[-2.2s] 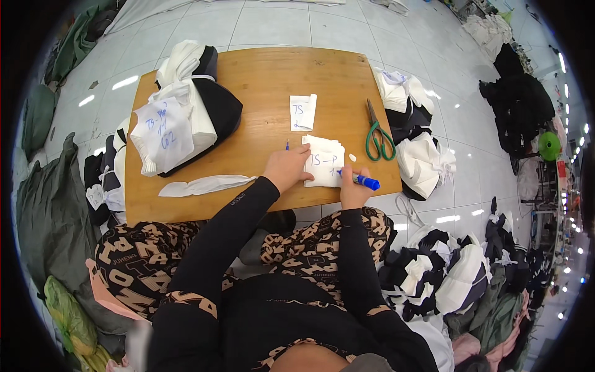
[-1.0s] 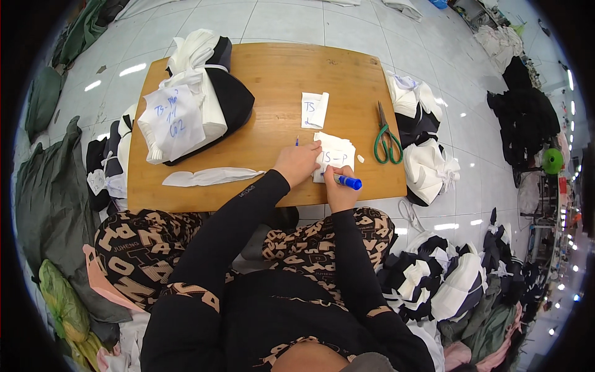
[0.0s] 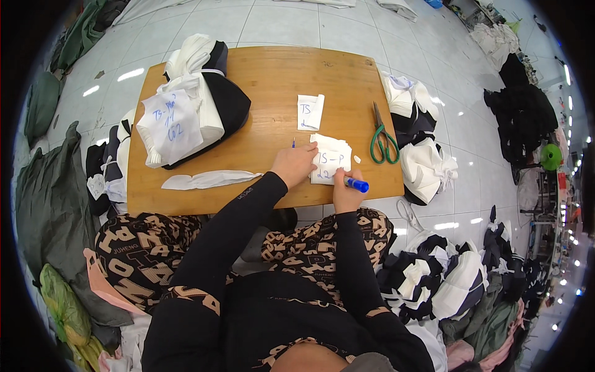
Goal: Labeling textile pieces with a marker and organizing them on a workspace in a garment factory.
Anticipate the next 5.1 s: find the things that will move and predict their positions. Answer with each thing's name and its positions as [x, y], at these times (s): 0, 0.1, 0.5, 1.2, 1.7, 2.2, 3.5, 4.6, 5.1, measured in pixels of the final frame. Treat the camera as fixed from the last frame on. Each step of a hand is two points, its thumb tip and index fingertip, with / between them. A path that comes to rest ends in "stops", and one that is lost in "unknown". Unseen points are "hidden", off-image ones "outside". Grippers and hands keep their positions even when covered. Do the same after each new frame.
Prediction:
blue marker: [354, 183] [367, 188] [361, 205] [353, 233] [371, 154] [370, 166] stops
white label marked TS-P L2 11: [330, 163] [330, 163] [330, 163] [330, 163] [330, 163] [330, 163] [333, 168] [333, 168] [338, 180]
white fabric strip: [210, 179] [210, 179] [210, 179] [210, 179] [213, 186] [318, 182] [402, 190] [387, 190] [378, 178]
left hand: [315, 168]/[315, 152] [316, 166]/[315, 150] [300, 145]/[313, 134] [351, 211]/[326, 156] [262, 169]/[255, 156] [306, 171]/[304, 168] [327, 149]/[323, 147] [325, 154]/[324, 148] [350, 165]/[354, 164]
right hand: [342, 169]/[345, 177] [356, 168]/[359, 172] [352, 187]/[348, 189] [336, 203]/[331, 207] [368, 158]/[380, 157] [322, 172]/[309, 167] [384, 189]/[382, 187] [370, 188]/[368, 186] [354, 182]/[354, 180]

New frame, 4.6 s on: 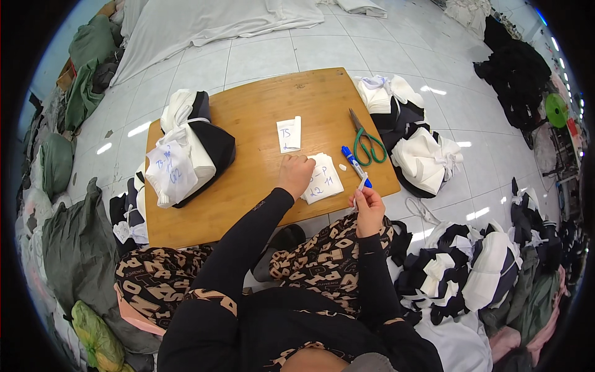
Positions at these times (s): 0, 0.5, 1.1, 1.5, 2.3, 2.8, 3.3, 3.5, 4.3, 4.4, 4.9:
white label marked TS-P L2 11: [322, 180] [321, 190] [320, 205] [304, 213] [304, 205] [314, 216] [315, 210] [297, 210] [315, 212] [321, 213] [299, 202]
white fabric strip: [361, 188] [337, 177] [324, 187] [269, 176] [297, 226] [332, 245] [284, 201] [291, 194] [328, 199] [333, 199] [308, 210]
left hand: [312, 169]/[310, 164] [330, 174]/[334, 172] [313, 190]/[320, 184] [247, 158]/[252, 162] [308, 203]/[316, 219] [304, 194]/[317, 187] [275, 188]/[290, 189] [294, 192]/[304, 194] [312, 200]/[313, 205] [314, 208]/[315, 204] [292, 182]/[301, 180]
right hand: [359, 192]/[358, 190] [337, 189]/[338, 187] [323, 190]/[325, 184] [312, 205]/[313, 201] [326, 190]/[314, 191] [315, 207]/[313, 204] [324, 202]/[319, 188] [312, 209]/[303, 196] [343, 198]/[330, 214] [343, 199]/[331, 206] [325, 217]/[330, 211]

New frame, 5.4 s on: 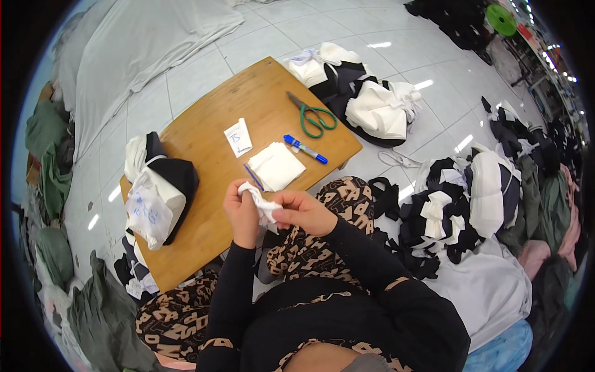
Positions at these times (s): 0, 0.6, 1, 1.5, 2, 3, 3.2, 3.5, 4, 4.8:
white label marked TS-P L2 11: [263, 207] [273, 226] [267, 204] [212, 202] [222, 190] [231, 191] [232, 188] [225, 193] [188, 188] [224, 161]
white fabric strip: [274, 206] [387, 138] [369, 183] stops
long black fabric strip: hidden hidden hidden hidden [496, 255] [515, 264] [525, 287] [474, 317] [449, 252] [528, 279]
left hand: [248, 187]/[252, 183] [263, 202]/[267, 198] [249, 201]/[250, 190] [202, 190]/[206, 183] [215, 177]/[217, 177] [212, 176]/[217, 171] [218, 171]/[221, 165] [209, 175]/[214, 170] [180, 163]/[183, 166] [206, 141]/[211, 130]
right hand: [276, 211]/[274, 215] [385, 161]/[379, 160] [411, 200]/[414, 201] [434, 250]/[436, 256] [503, 268]/[501, 258] [538, 258]/[537, 255] unknown

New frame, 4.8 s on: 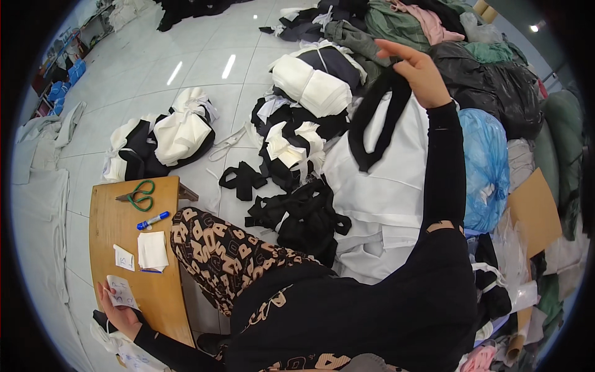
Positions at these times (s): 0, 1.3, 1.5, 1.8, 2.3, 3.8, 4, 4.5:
white label marked TS-P L2 11: [121, 292] [147, 306] stops
long black fabric strip: [386, 93] [170, 280] [184, 277] [176, 273] [160, 299] [148, 303] [163, 300] [165, 296]
left hand: [104, 293]/[101, 282] [140, 260]/[152, 243] [143, 266]/[147, 235] [159, 287]/[161, 274] [154, 309]/[150, 299] [141, 306]/[141, 301] [148, 300]/[146, 296] [137, 302]/[137, 298]
right hand: [394, 66]/[378, 45] [181, 285]/[169, 288] [189, 284]/[177, 288] [209, 251]/[201, 260] [172, 282]/[152, 266] [143, 302]/[142, 301] [146, 295]/[149, 293] [144, 286]/[147, 287]

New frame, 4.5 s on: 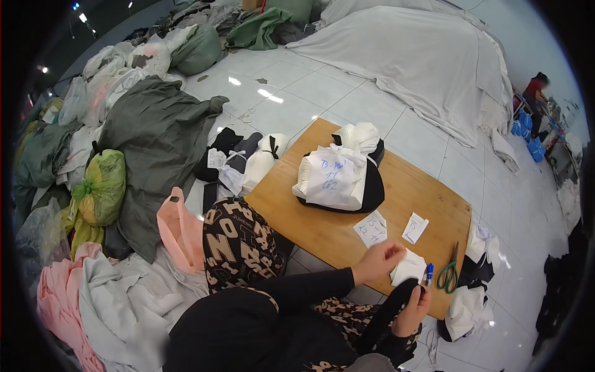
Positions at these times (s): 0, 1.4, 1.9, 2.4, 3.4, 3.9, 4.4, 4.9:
long black fabric strip: [395, 302] [382, 295] [392, 283] [387, 294] [388, 295] [381, 301] [376, 297] [395, 305]
left hand: [403, 259]/[403, 257] [405, 278]/[402, 277] [398, 256]/[395, 257] [410, 281]/[407, 277] [413, 282]/[413, 280] [411, 281]/[408, 279] [405, 279]/[400, 278] [411, 279]/[406, 282]
right hand: [414, 290]/[411, 290] [409, 281]/[407, 278] [391, 288]/[393, 285] [404, 284]/[408, 279] [412, 288]/[417, 275] [415, 282]/[411, 282] [402, 282]/[405, 278] [415, 289]/[414, 283]

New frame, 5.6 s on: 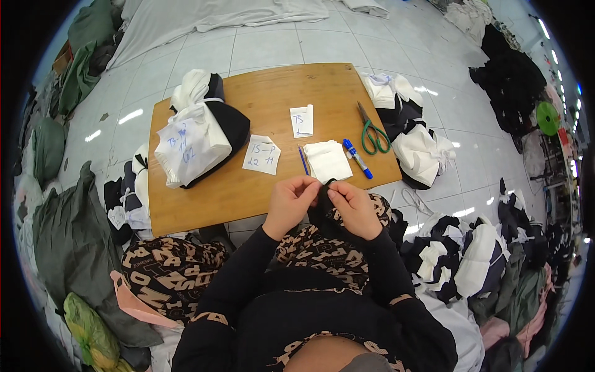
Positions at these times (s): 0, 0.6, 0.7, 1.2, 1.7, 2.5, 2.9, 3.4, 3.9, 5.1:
long black fabric strip: [324, 200] [317, 200] [315, 197] [320, 194] [327, 208] [310, 200] [323, 204] [317, 196] [319, 190] [288, 245]
left hand: [318, 188]/[320, 189] [310, 190]/[314, 190] [310, 189]/[312, 189] [312, 179]/[314, 179] [318, 190]/[319, 188] [302, 177]/[305, 178] [320, 190]/[323, 190] [301, 161]/[307, 164] [311, 171]/[312, 166] [47, 151]/[50, 150]
right hand: [332, 194]/[331, 196] [323, 199]/[322, 199] [320, 196]/[319, 196] [328, 200]/[324, 198] [328, 197]/[331, 195] [322, 205]/[318, 203] [323, 199]/[323, 202] [329, 223]/[334, 229] [323, 194]/[337, 199] [471, 256]/[472, 259]

